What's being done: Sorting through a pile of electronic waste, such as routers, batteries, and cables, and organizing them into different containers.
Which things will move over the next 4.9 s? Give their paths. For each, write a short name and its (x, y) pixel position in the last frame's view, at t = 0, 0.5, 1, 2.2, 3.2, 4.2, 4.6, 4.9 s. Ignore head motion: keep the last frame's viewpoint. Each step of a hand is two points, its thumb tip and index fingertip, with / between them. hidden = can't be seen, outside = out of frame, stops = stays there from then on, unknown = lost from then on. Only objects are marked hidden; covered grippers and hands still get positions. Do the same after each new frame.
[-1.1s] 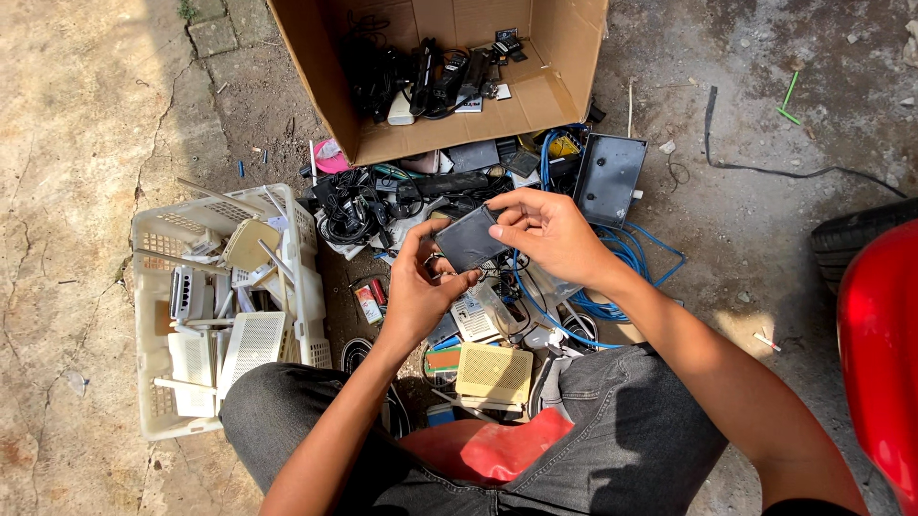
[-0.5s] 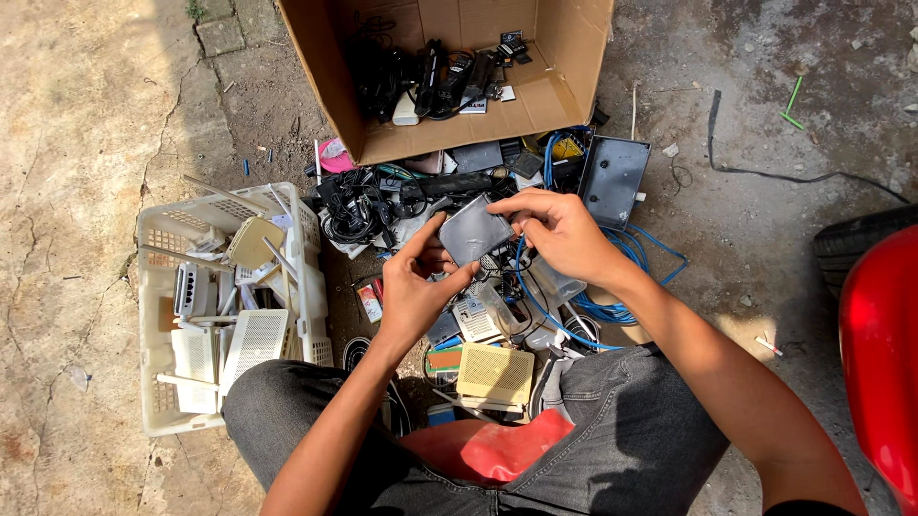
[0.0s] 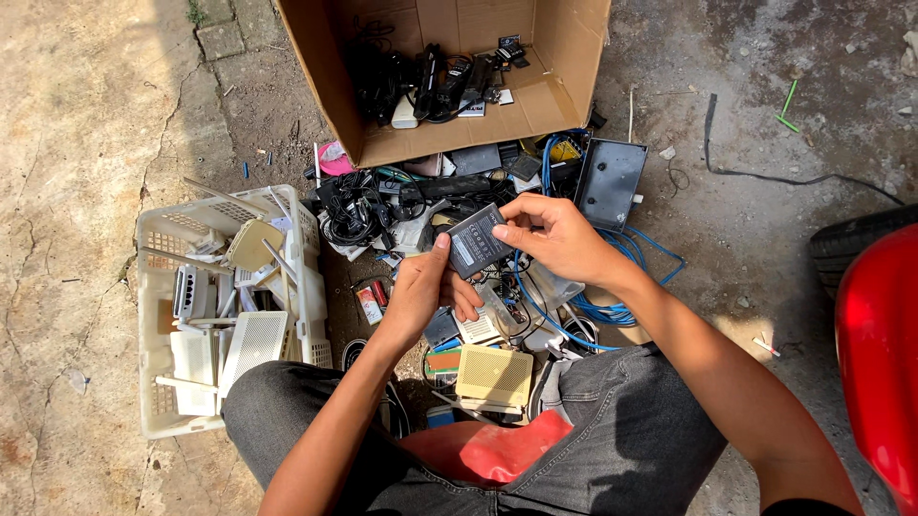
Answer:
flat black phone battery: (478, 241) (476, 237) (476, 233) (505, 185) (540, 103) (524, 72) stops
left hand: (446, 237)/(478, 292) (456, 243)/(461, 275) (456, 239)/(465, 266) (475, 235)/(478, 218) (469, 214)/(478, 215) (468, 227)/(476, 220) (440, 241)/(448, 232) (443, 246)/(449, 238)
right hand: (497, 229)/(491, 222) (498, 246)/(492, 229) (504, 230)/(496, 223) (524, 182)/(526, 179) (539, 120)/(543, 109) (510, 135)/(505, 131) (506, 183)/(495, 183) (526, 220)/(516, 215)

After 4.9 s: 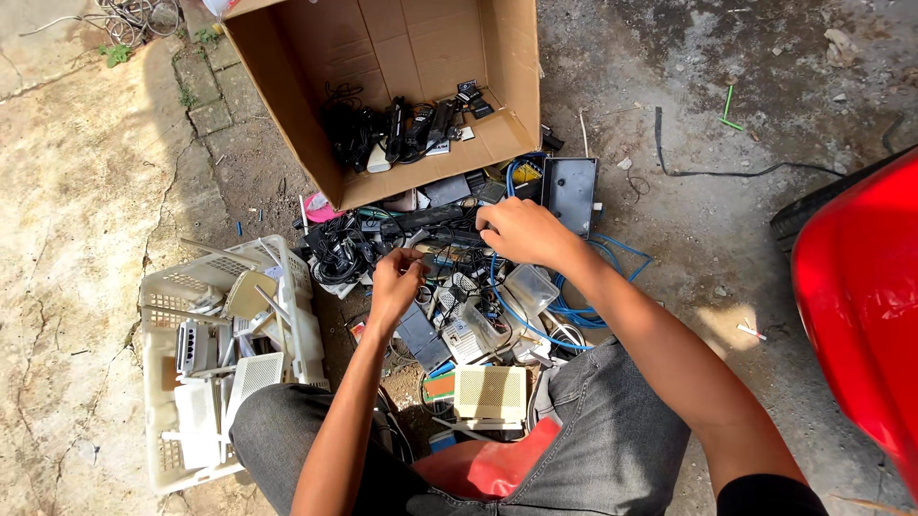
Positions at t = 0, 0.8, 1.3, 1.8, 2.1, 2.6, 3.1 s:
yellow-edged phone battery with white label: hidden hidden (478, 185) (489, 185) (488, 196) (482, 191) (455, 227)
left hand: (420, 265)/(425, 257) (469, 246)/(469, 243) (491, 184)/(488, 194) (491, 189)/(493, 192) (479, 209)/(485, 212) (464, 207)/(469, 208) (427, 236)/(437, 244)
right hand: (487, 229)/(479, 226) (503, 273)/(496, 260) (516, 252)/(505, 244) (511, 247)/(497, 237) (509, 249)/(500, 240) (532, 211)/(532, 198) (487, 219)/(474, 217)

